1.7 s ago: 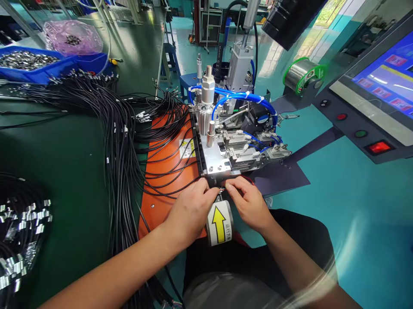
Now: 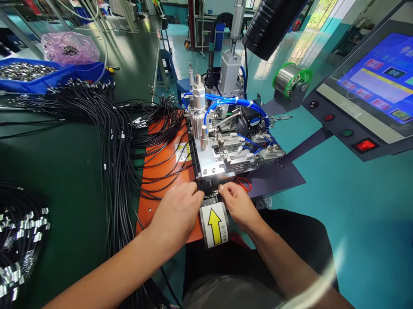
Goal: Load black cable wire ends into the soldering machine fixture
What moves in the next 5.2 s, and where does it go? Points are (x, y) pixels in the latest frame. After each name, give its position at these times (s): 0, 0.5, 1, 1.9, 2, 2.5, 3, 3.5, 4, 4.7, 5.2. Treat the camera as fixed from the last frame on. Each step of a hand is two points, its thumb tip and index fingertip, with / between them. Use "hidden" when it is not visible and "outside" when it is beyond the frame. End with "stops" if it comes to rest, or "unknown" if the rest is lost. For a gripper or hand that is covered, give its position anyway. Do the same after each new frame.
black cable with stripped wire ends: (210, 195) (186, 185) stops
black cable with stripped wire ends: hidden hidden (165, 215) (220, 197) stops
left hand: (196, 201)/(198, 206) (192, 226)/(201, 219) (217, 219)/(221, 224) (215, 202)/(217, 203) (217, 201)/(217, 204) (217, 200)/(212, 208) (217, 200)/(211, 208) (217, 200)/(214, 207) (218, 201)/(220, 205) stops
right hand: (219, 183)/(221, 195) (160, 290)/(159, 282) unknown

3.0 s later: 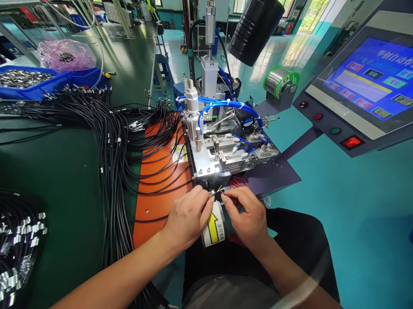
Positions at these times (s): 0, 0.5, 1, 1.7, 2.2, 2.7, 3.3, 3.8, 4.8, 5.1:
left hand: (213, 199)/(208, 208) (213, 199)/(210, 206) (214, 200)/(216, 204) (215, 201)/(215, 204) (215, 201)/(215, 205) (215, 202)/(214, 206) (215, 203)/(214, 206) (213, 200)/(215, 202) (206, 200)/(215, 195) (206, 200)/(215, 195)
right hand: (228, 197)/(223, 198) (225, 195)/(223, 198) (222, 200)/(219, 203) (227, 199)/(224, 193) (224, 199)/(225, 196) (222, 200)/(222, 200) (225, 193)/(223, 200) (223, 190)/(221, 197) (218, 187)/(216, 193) (217, 187)/(216, 193)

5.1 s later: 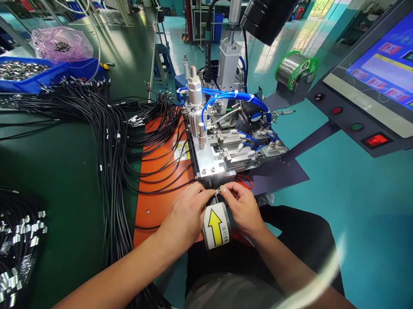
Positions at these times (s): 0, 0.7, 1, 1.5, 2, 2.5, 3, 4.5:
left hand: (210, 201)/(219, 195) (207, 199)/(217, 195) (207, 200)/(218, 194) (208, 199)/(217, 195) (206, 203)/(217, 195) (200, 214)/(216, 198) (204, 201)/(216, 198) (206, 204)/(218, 194)

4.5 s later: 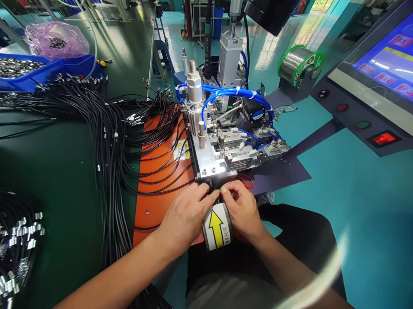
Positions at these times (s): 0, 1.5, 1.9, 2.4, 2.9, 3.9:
black cable with stripped wire ends: (218, 191) (217, 192) (213, 195) (212, 195) (214, 195) (174, 204)
left hand: (207, 205)/(219, 194) (205, 204)/(218, 197) (197, 206)/(210, 202) (194, 207)/(205, 203) (195, 213)/(205, 200) (94, 170)/(95, 169)
right hand: (224, 188)/(222, 192) (222, 187)/(222, 195) (222, 187)/(221, 196) (222, 189)/(221, 195) (230, 188)/(227, 197) (191, 293)/(178, 276)

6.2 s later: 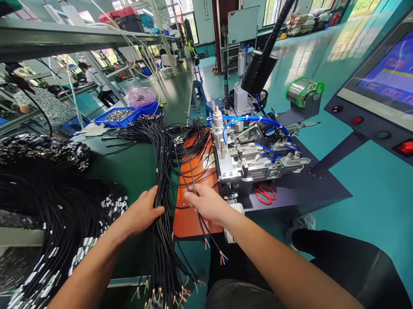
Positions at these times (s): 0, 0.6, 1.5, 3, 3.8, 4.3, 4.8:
black cable with stripped wire ends: (203, 230) (203, 202) (234, 201) stops
black cable with stripped wire ends: (212, 236) (202, 238) (206, 242) stops
right hand: (185, 194)/(188, 200) (201, 208)/(200, 207) (245, 208)/(246, 198) (244, 209)/(238, 198) (244, 211)/(237, 197) (244, 212)/(236, 197) (244, 203)/(242, 199)

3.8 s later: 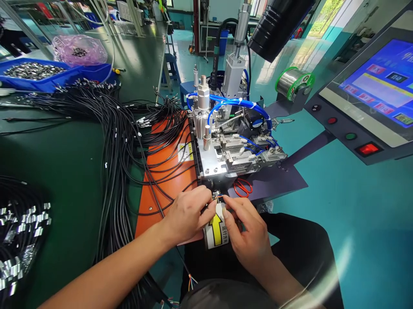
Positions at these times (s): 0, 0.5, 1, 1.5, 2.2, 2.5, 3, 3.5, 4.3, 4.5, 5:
left hand: (215, 202)/(206, 211) (214, 201)/(207, 210) (214, 202)/(206, 212) (215, 202)/(206, 211) (216, 202)/(216, 203) (216, 204)/(222, 207) (216, 200)/(216, 204) stops
right hand: (228, 214)/(221, 199) (229, 215)/(221, 199) (228, 204)/(226, 198) (227, 205)/(221, 198) (228, 194)/(225, 200) (226, 200)/(228, 207) (233, 197)/(227, 193) (226, 201)/(218, 200) (228, 201)/(221, 194) stops

